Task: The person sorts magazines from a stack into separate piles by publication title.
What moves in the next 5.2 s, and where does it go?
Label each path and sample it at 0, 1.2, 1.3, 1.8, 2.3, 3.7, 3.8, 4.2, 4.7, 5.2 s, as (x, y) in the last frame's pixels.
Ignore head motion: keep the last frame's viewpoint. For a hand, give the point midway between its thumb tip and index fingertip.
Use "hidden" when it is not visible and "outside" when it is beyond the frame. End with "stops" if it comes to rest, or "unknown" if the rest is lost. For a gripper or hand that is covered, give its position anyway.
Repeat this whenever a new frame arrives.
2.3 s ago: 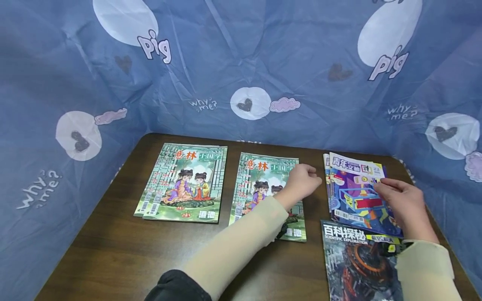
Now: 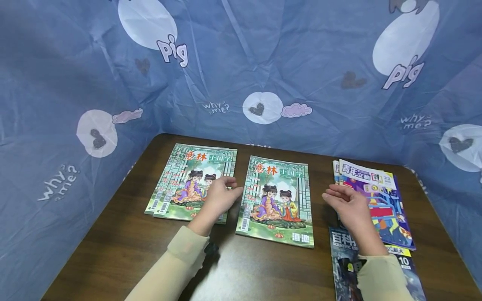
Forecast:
left hand: (237, 182) (243, 182) (243, 183) (244, 186) (244, 187) (249, 185) (249, 184) (249, 182) (248, 180) (244, 179)
right hand: (320, 186) (311, 190) (309, 191) (306, 195) (304, 195) (304, 195) (304, 195) (304, 196) stops

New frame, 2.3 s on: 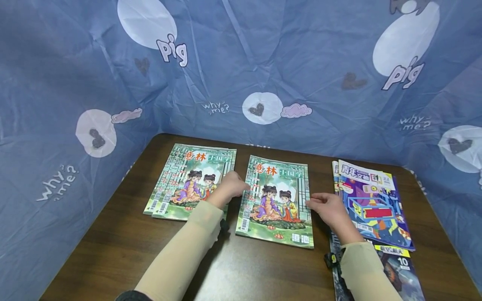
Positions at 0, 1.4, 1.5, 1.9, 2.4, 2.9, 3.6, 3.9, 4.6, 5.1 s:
green illustrated magazine: (276, 199) (278, 198) (279, 198) (278, 196) (279, 193) (277, 191) (269, 190) (261, 190) (242, 186) (227, 183)
left hand: (243, 187) (248, 185) (248, 185) (248, 182) (248, 180) (244, 179) (235, 179) (227, 179) (210, 177) (196, 175)
right hand: (303, 196) (304, 196) (303, 196) (303, 196) (302, 195) (300, 194) (293, 191) (286, 190) (267, 184) (252, 182)

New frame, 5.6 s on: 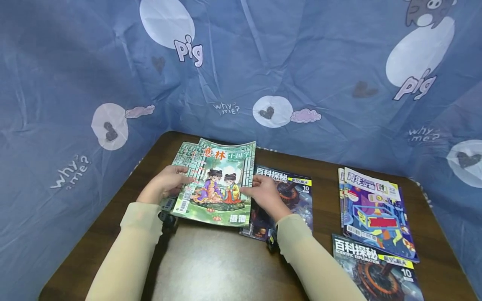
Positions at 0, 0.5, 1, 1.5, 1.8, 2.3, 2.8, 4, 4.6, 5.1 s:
left hand: (192, 173) (188, 173) (186, 174) (184, 177) (184, 177) (200, 170) (221, 169) (251, 184) (251, 178) (251, 175)
right hand: (244, 179) (237, 180) (238, 184) (236, 183) (240, 183) (253, 179) (275, 177) (306, 187) (307, 192) (310, 201)

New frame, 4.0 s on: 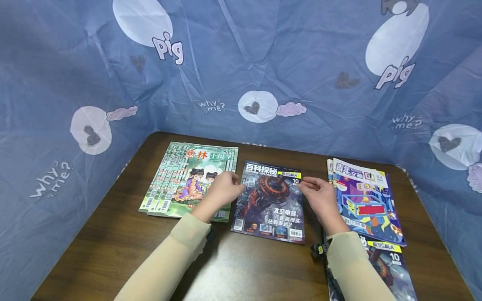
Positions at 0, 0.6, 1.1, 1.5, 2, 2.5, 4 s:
dark science magazine: (270, 200) (270, 200) (270, 200) (270, 200) (270, 200) (271, 201) (284, 196)
left hand: (239, 181) (241, 175) (240, 172) (242, 168) (245, 167) (247, 168) (256, 167)
right hand: (295, 180) (296, 186) (299, 195) (300, 206) (298, 212) (296, 212) (306, 206)

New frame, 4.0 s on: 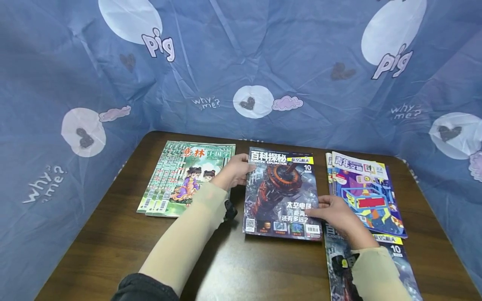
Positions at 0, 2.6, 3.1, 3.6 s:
dark science magazine: (282, 192) (381, 266) (376, 264) (375, 264)
left hand: (253, 164) (328, 232) (316, 223) unknown

